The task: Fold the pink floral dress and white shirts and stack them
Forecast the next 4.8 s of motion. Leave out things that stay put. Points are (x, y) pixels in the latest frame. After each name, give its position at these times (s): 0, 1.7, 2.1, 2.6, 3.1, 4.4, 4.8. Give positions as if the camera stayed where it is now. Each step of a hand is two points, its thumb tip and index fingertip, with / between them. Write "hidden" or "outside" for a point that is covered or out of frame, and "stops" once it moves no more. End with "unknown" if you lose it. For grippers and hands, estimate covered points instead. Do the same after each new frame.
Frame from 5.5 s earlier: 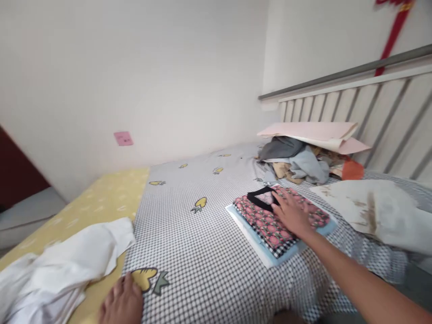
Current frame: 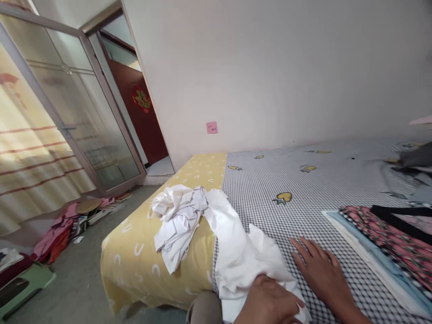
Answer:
white long-sleeved shirt: (244, 257) (270, 271) (271, 266) (270, 258) (265, 254) (274, 263) (274, 261)
left hand: (295, 316)/(298, 318) outside (253, 303)/(254, 302) (273, 279)/(262, 255) (260, 248)/(259, 258) (264, 292)/(265, 281) (260, 292)/(264, 281)
right hand: (299, 255)/(292, 240) (296, 279)/(278, 264) (311, 282)/(293, 270) (308, 282)/(293, 265) (306, 286)/(290, 269) (299, 292)/(289, 273) (301, 288)/(288, 271)

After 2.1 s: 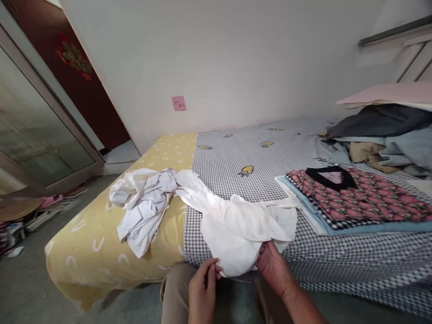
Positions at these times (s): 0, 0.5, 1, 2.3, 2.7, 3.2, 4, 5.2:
white long-sleeved shirt: (235, 229) (234, 224) (231, 221) (238, 226) (237, 225) (234, 226) (234, 230) (224, 231)
left hand: (216, 264)/(219, 262) (234, 239)/(226, 223) (224, 218)/(224, 226) (228, 251)/(229, 242) (225, 252)/(228, 243) (220, 250)/(226, 249) (222, 258)/(225, 254) (183, 236)/(187, 235)
right hand: (262, 234)/(250, 229) (259, 235)/(250, 225) (258, 238)/(248, 229) (253, 244)/(247, 232) (254, 241)/(247, 230) (255, 241)/(248, 231) (258, 245)/(250, 233) (291, 205)/(290, 199)

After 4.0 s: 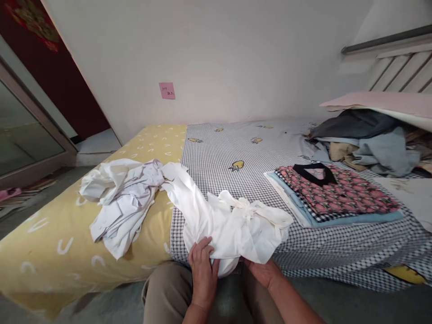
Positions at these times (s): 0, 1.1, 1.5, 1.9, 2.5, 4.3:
white long-sleeved shirt: (223, 225) (211, 227) (205, 232) (203, 237) (215, 241) (211, 209)
left hand: (211, 255)/(213, 250) (169, 233)/(174, 231) (172, 234)/(177, 232) (167, 232)/(173, 239) (171, 231)/(176, 240) (172, 228)/(181, 235)
right hand: (248, 239)/(239, 228) (281, 199)/(280, 193) (249, 275)/(247, 244) (225, 301)/(219, 276) (241, 243)/(233, 241) (239, 201)/(238, 190)

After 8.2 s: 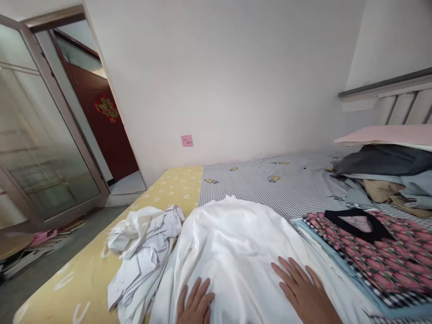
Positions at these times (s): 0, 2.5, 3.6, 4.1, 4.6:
white long-sleeved shirt: (238, 257) (246, 271) (235, 253) (235, 253) (233, 294)
left hand: (200, 304)/(214, 297) (197, 299)/(199, 282) (218, 275)/(219, 255) (224, 272)/(219, 257) outside
right hand: (280, 283)/(269, 265) (311, 312)/(298, 302) (263, 225)/(260, 218) (232, 279)/(228, 263) (231, 275)/(229, 258)

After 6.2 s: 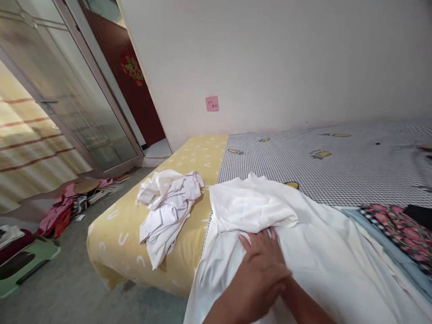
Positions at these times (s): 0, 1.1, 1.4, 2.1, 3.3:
white long-sleeved shirt: (270, 238) (266, 258) (269, 248) (302, 288) (309, 291)
right hand: (242, 234)/(243, 233) (286, 216)/(296, 205) (288, 180)/(290, 179) outside outside

